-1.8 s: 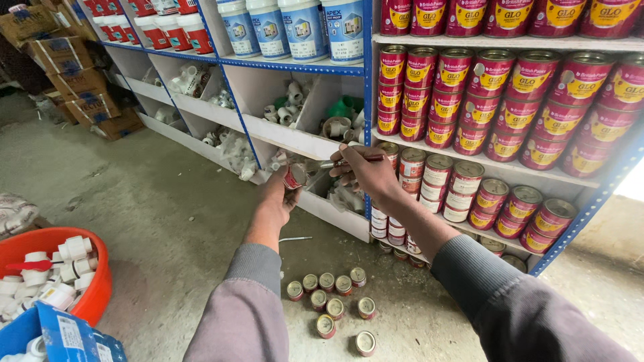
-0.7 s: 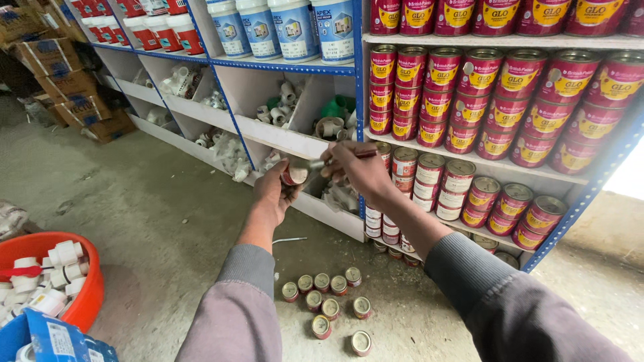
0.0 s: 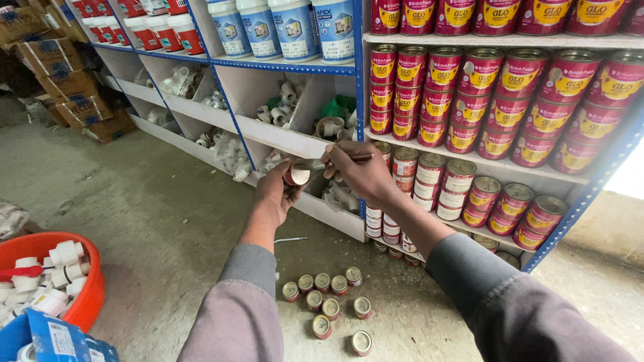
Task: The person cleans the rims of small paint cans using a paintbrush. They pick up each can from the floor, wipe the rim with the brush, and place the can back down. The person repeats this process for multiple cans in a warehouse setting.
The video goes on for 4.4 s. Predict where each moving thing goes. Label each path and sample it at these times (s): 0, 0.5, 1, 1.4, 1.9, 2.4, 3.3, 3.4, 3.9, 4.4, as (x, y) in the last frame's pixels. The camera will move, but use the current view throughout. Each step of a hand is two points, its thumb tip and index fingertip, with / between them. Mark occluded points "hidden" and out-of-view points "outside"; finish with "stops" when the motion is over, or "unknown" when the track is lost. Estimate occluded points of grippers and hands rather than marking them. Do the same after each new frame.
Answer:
red-handled paintbrush: (334, 162) (338, 156) (351, 149) (347, 158) (347, 164) (347, 159) (355, 164) (361, 164) (366, 189) (401, 281)
small red paint can: (297, 175) (297, 175) (304, 176) (311, 174) (320, 176) (318, 179) (321, 180) (322, 180) (337, 188) (388, 274)
left hand: (291, 161)/(291, 173) (292, 161)/(290, 174) (312, 168)/(298, 167) (319, 185)/(307, 153) (320, 185)/(316, 148) (321, 188)/(314, 150) (326, 188)/(317, 150) (326, 189)/(317, 152) (348, 197)/(332, 172) (390, 274)/(388, 272)
right hand: (328, 151)/(320, 164) (334, 143)/(325, 154) (352, 137)/(339, 146) (349, 138)/(342, 154) (340, 152)/(337, 169) (344, 143)/(335, 163) (355, 148)/(347, 164) (360, 145)/(351, 164) (355, 188)/(355, 193) (398, 280)/(401, 283)

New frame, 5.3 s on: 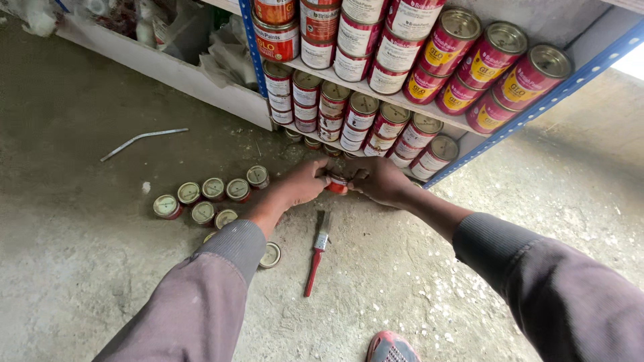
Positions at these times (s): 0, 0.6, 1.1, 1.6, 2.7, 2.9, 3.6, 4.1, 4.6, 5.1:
red-handled paintbrush: (318, 251) (318, 251) (318, 251) (318, 251) (318, 251) (318, 251) (272, 171) (275, 155) (266, 115) (237, 95)
small red paint can: (338, 182) (365, 182) stops
small red paint can: (238, 190) (238, 190) (238, 190) (238, 190) (238, 190) (238, 190) (238, 190) (237, 190) (211, 133) (173, 115)
left hand: (331, 178)/(340, 174) (359, 185)/(359, 180) (353, 187)/(353, 180) (355, 185)/(355, 182) (276, 197)/(274, 196) (292, 218)/(288, 220) (244, 165)/(246, 172) (246, 201)/(235, 179) (223, 147)/(217, 119) (195, 134)/(188, 99)
right hand: (349, 182)/(344, 172) (374, 180)/(365, 175) (385, 191)/(366, 180) (380, 186)/(369, 184) (282, 206)/(279, 200) (314, 237)/(306, 232) (276, 176)/(274, 174) (273, 165)/(281, 167) (258, 109)/(259, 118) (218, 63)/(218, 76)

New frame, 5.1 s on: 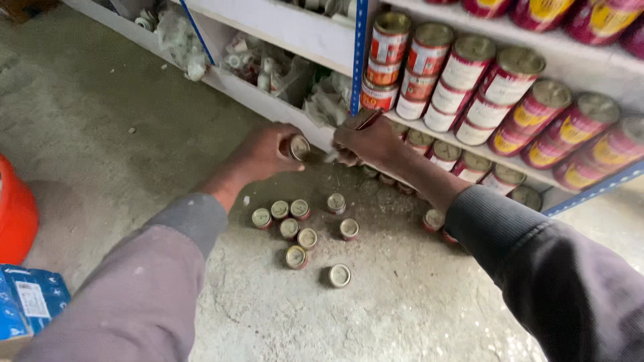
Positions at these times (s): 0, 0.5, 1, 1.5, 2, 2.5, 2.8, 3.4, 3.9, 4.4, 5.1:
red-handled paintbrush: (349, 138) (362, 94) (379, 71) (358, 73) (383, 67) (395, 35) (401, 17) (395, 24) (399, 21) (433, 3) (412, 20)
small red paint can: (296, 148) (321, 114) (322, 106) (328, 106) (328, 100) (337, 78) (333, 83) (339, 86) (340, 79) (339, 77) (334, 80)
left hand: (307, 164)/(305, 137) (319, 131)/(327, 108) (328, 122)/(336, 86) (330, 116)/(339, 91) (332, 111)/(338, 78) (357, 94)/(341, 67) (345, 95)/(338, 62) (349, 102)/(342, 67) (350, 93)/(330, 42) (348, 88)/(332, 56) (347, 93)/(336, 63)
right hand: (339, 114)/(335, 123) (359, 89)/(361, 106) (369, 70)/(360, 92) (346, 66)/(357, 96) (365, 61)/(383, 96) (375, 14)/(386, 66) outside/(377, 46) outside/(373, 34) (393, 0)/(395, 50) outside/(402, 20) (394, 1)/(392, 43)

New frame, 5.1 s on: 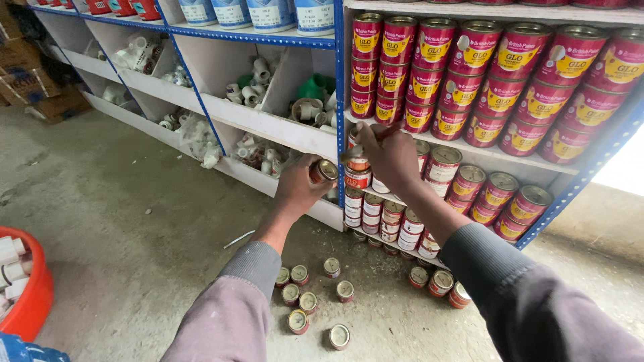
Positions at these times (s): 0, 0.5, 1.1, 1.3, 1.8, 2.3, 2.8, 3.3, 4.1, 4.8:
red-handled paintbrush: (366, 145) (363, 150) (361, 144) (370, 149) (371, 146) (372, 137) (355, 144) (348, 164) (358, 153) (346, 163)
small red paint can: (323, 172) (323, 170) (327, 171) (325, 171) (321, 165) (308, 157) (311, 164) (309, 162) (315, 167) (311, 169)
left hand: (333, 181)/(324, 161) (335, 179)/(328, 159) (334, 181)/(327, 160) (332, 182)/(324, 159) (333, 171)/(318, 156) (311, 148)/(309, 155) (312, 158)/(307, 152) (301, 151)/(312, 169) (308, 153)/(318, 167) (301, 160)/(309, 168)
right hand: (356, 131)/(359, 151) (355, 137)/(358, 156) (359, 124)/(353, 140) (364, 133)/(364, 155) (367, 127)/(361, 147) (367, 117)/(356, 135) (354, 129)/(345, 145) (340, 150)/(340, 170) (358, 129)/(348, 147) (338, 146)/(344, 172)

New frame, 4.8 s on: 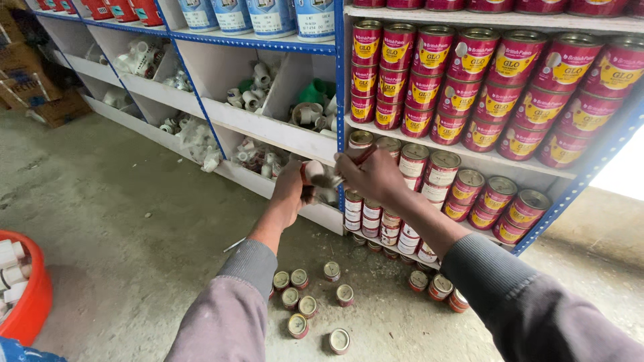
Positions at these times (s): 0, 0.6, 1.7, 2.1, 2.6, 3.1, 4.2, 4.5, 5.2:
red-handled paintbrush: (347, 168) (354, 158) (359, 198) (350, 206) (364, 204) (371, 205) (373, 215) (370, 217) (374, 270)
small red paint can: (312, 173) (315, 167) (316, 174) (327, 170) (343, 160) (343, 162) (345, 177) (341, 179) (338, 224)
left hand: (303, 165)/(310, 172) (312, 161)/(315, 166) (314, 163)/(324, 157) (335, 157)/(331, 166) (329, 157)/(334, 154) (342, 162)/(340, 162) (336, 176)/(338, 174) (333, 179)/(336, 174) (341, 226)/(338, 224)
right hand: (340, 151)/(345, 177) (345, 140)/(337, 160) (346, 165)/(351, 187) (333, 170)/(337, 194) (356, 159)/(347, 181) (357, 159)/(347, 175) (360, 178)/(346, 189) (355, 178)/(342, 187) (355, 241)/(356, 246)

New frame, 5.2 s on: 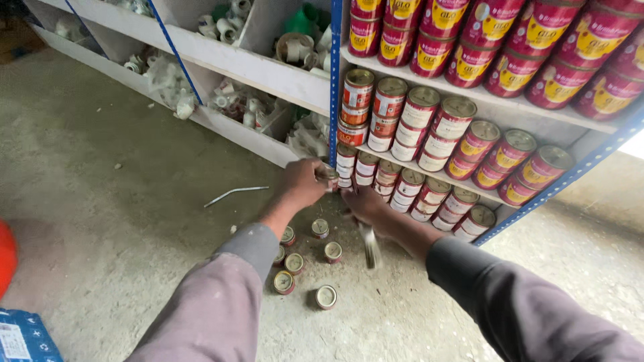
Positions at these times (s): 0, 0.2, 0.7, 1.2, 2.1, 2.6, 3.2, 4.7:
red-handled paintbrush: (363, 227) (364, 258) (348, 269) (367, 246) stops
small red paint can: (327, 178) (337, 202) (348, 223) (396, 235) (411, 237) stops
left hand: (330, 181)/(327, 178) (338, 207)/(336, 203) (349, 225)/(347, 223) (396, 239)/(396, 232) (397, 253)/(406, 231) (399, 255)/(410, 235) (396, 255)/(405, 234) (406, 262)/(408, 248)
right hand: (345, 197)/(346, 203) (347, 227)/(351, 229) (344, 240)/(353, 232) (405, 240)/(401, 236) (419, 246)/(421, 244) (418, 245)/(419, 243) (414, 245)/(417, 242) (417, 245)/(424, 246)

